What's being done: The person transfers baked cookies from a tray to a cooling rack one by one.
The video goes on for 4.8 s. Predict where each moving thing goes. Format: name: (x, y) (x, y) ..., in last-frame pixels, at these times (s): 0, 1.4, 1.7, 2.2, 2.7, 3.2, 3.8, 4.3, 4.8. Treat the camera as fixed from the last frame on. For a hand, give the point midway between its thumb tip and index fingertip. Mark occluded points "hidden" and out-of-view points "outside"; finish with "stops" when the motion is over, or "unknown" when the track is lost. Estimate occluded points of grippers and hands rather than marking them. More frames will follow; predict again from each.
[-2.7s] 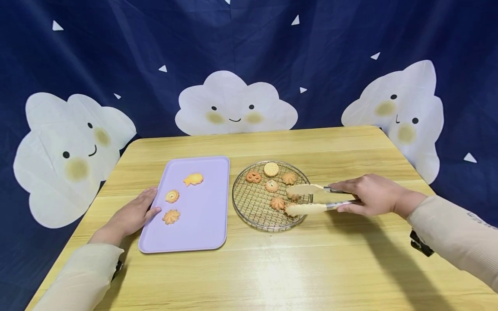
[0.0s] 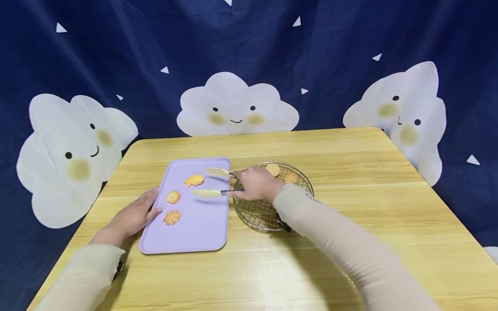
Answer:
metal tongs with cream tips: (226, 184) (215, 181) (216, 181) (219, 178) (230, 172) (248, 175) (264, 179) (267, 181) (268, 185)
fish-shaped cookie: (195, 181) (198, 177) (198, 178) (198, 173) (207, 165) (223, 167) (238, 193) stops
right hand: (229, 185) (219, 187) (220, 189) (223, 183) (233, 173) (252, 176) (268, 180) (272, 183) (275, 186)

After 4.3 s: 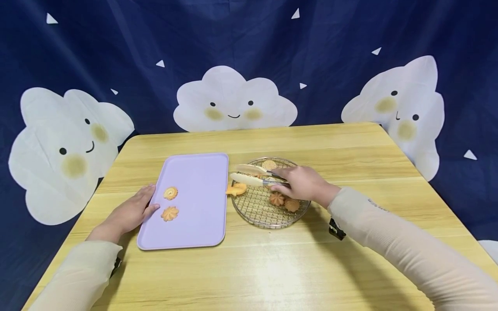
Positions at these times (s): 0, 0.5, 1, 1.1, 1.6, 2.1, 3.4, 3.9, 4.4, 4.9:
metal tongs with cream tips: (265, 177) (266, 181) (263, 183) (260, 183) (239, 189) (216, 197) (192, 209) (193, 208) (200, 200) (220, 193)
ridged flower-shaped cookie: (170, 213) (170, 213) (170, 213) (170, 213) (170, 213) (170, 213) (170, 213) (170, 211) (175, 201) (192, 192)
right hand: (270, 180) (273, 182) (269, 183) (266, 184) (244, 189) (221, 198) (197, 210) (197, 209) (205, 201) (224, 194)

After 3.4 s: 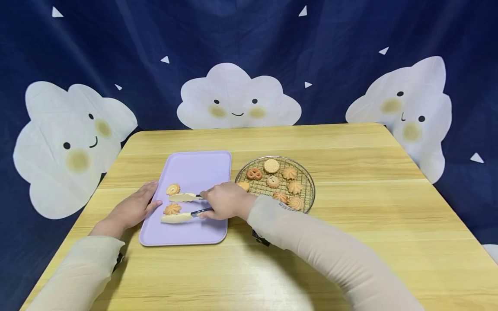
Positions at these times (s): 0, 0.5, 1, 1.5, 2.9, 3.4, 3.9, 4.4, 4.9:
metal tongs with cream tips: (195, 206) (196, 206) (203, 198) (223, 191) (279, 189) (287, 192) (290, 194) (288, 189) (271, 186)
ridged flower-shaped cookie: (173, 209) (173, 208) (178, 199) (195, 190) (249, 185) (258, 188) (262, 191) stops
right hand: (199, 208) (200, 207) (208, 199) (227, 192) (285, 190) (293, 194) (295, 196) (294, 191) (277, 187)

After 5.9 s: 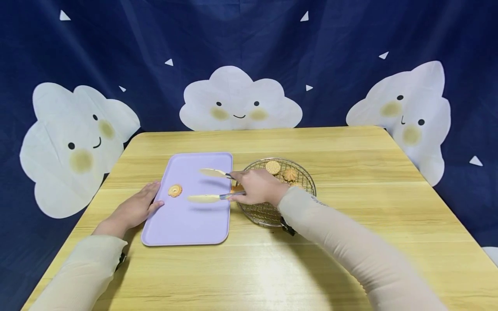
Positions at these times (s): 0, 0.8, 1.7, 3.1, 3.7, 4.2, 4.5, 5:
metal tongs with cream tips: (223, 187) (201, 190) (196, 192) (223, 185) (246, 188) (264, 193) (272, 196) (287, 201)
round swirl cookie: (175, 191) (175, 191) (175, 191) (193, 180) (215, 184) (230, 192) (240, 197) (253, 202)
right hand: (227, 186) (205, 194) (200, 198) (227, 187) (252, 189) (269, 195) (277, 197) (292, 202)

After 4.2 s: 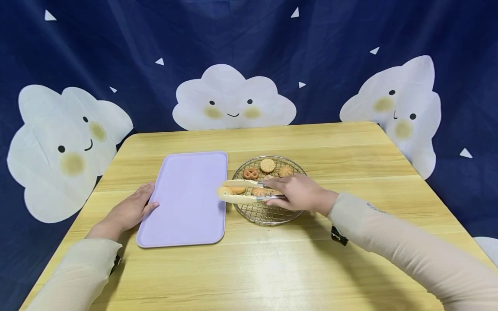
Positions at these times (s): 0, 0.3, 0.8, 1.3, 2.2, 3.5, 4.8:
metal tongs with cream tips: (258, 192) (267, 194) (282, 198) (289, 203) (281, 191) (308, 163) (328, 171)
round swirl cookie: (225, 192) (234, 196) (248, 201) (257, 206) (258, 210) stops
right hand: (263, 193) (272, 195) (286, 199) (294, 203) (288, 191) (310, 163) (332, 172)

